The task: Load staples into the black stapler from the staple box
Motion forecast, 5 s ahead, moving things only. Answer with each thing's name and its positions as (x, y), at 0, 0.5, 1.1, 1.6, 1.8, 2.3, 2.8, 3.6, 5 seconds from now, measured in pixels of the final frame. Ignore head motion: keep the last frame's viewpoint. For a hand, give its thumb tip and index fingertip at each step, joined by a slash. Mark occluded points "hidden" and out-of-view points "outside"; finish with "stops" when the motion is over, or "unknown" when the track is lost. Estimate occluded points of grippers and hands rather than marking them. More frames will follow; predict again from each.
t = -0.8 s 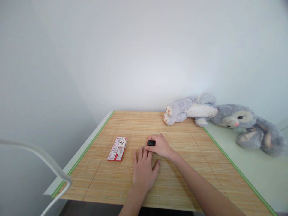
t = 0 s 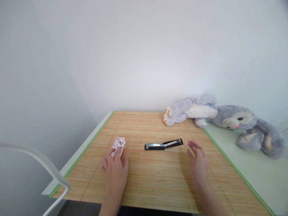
black stapler: (163, 145) (163, 145) (163, 145) (163, 145) (163, 145) (163, 145) (163, 145) (160, 149) (158, 149)
red and white staple box: (120, 152) (155, 162) (165, 160) (156, 160) (159, 160) (166, 160) (162, 161) stops
silver strip of staples: hidden hidden hidden hidden hidden hidden (147, 151) (156, 149) hidden
left hand: (126, 155)/(123, 148) (152, 168)/(154, 153) (157, 166)/(156, 158) (157, 166)/(156, 158) (157, 166)/(156, 158) (156, 164)/(157, 157) (150, 152)/(150, 151) (154, 156)/(153, 149) (153, 155)/(153, 149)
right hand: (194, 147)/(192, 143) (162, 158)/(163, 165) (171, 155)/(172, 155) (161, 159)/(161, 161) (165, 159)/(164, 160) (173, 165)/(170, 158) (165, 162)/(161, 155) (156, 150)/(154, 151) (167, 144)/(165, 141)

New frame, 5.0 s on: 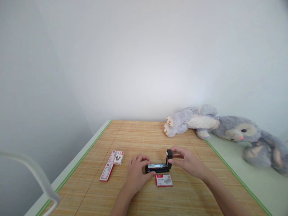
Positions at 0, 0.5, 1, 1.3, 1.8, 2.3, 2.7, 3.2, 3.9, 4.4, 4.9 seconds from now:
black stapler: (161, 167) (155, 165) (176, 165) (177, 167) (168, 169) stops
red and white staple box: (164, 181) (164, 181) (165, 180) (166, 182) (164, 178) (174, 189) stops
staple box with red-bordered label: (107, 172) (107, 172) (107, 172) (107, 172) (107, 172) (108, 172) (139, 177) (163, 177) (170, 181) stops
staple box with red-bordered label: (112, 157) (112, 157) (112, 157) (112, 157) (112, 157) (112, 157) (112, 157) (112, 157) (112, 157) (107, 161) (160, 174)
left hand: (155, 174)/(154, 165) (155, 173)/(153, 165) (153, 183)/(167, 171) (163, 193)/(173, 174) (157, 185)/(160, 163) (114, 169)/(106, 162) (139, 177)/(135, 165) (160, 188)/(153, 160) (152, 177)/(149, 155) (110, 167)/(110, 155) (160, 184)/(165, 165)
right hand: (170, 161)/(168, 157) (155, 171)/(154, 165) (171, 159)/(170, 158) (175, 159)/(173, 161) (168, 163)/(164, 161) (171, 162)/(168, 160) stops

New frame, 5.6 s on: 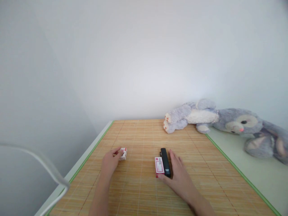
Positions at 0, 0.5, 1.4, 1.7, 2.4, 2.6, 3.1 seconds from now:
black stapler: (166, 162) (166, 163) (193, 160) (204, 161) stops
red and white staple box: (158, 177) (160, 179) hidden hidden (205, 175) stops
staple box with red-bordered label: (160, 175) (160, 177) hidden hidden (203, 172) stops
staple box with red-bordered label: (159, 165) (159, 167) (190, 162) (202, 165) stops
small white box with black picture: (123, 154) (157, 154) (183, 152) (192, 152) stops
left hand: (123, 151)/(121, 149) (156, 150)/(155, 148) (186, 158)/(178, 149) (193, 157)/(186, 148) (195, 170)/(193, 153) (196, 170)/(193, 153) (165, 164)/(165, 151)
right hand: (162, 175)/(169, 152) (162, 178)/(163, 155) (195, 176)/(189, 153) (205, 176)/(200, 154) (204, 175)/(201, 154) (205, 174)/(201, 154) (213, 176)/(216, 154)

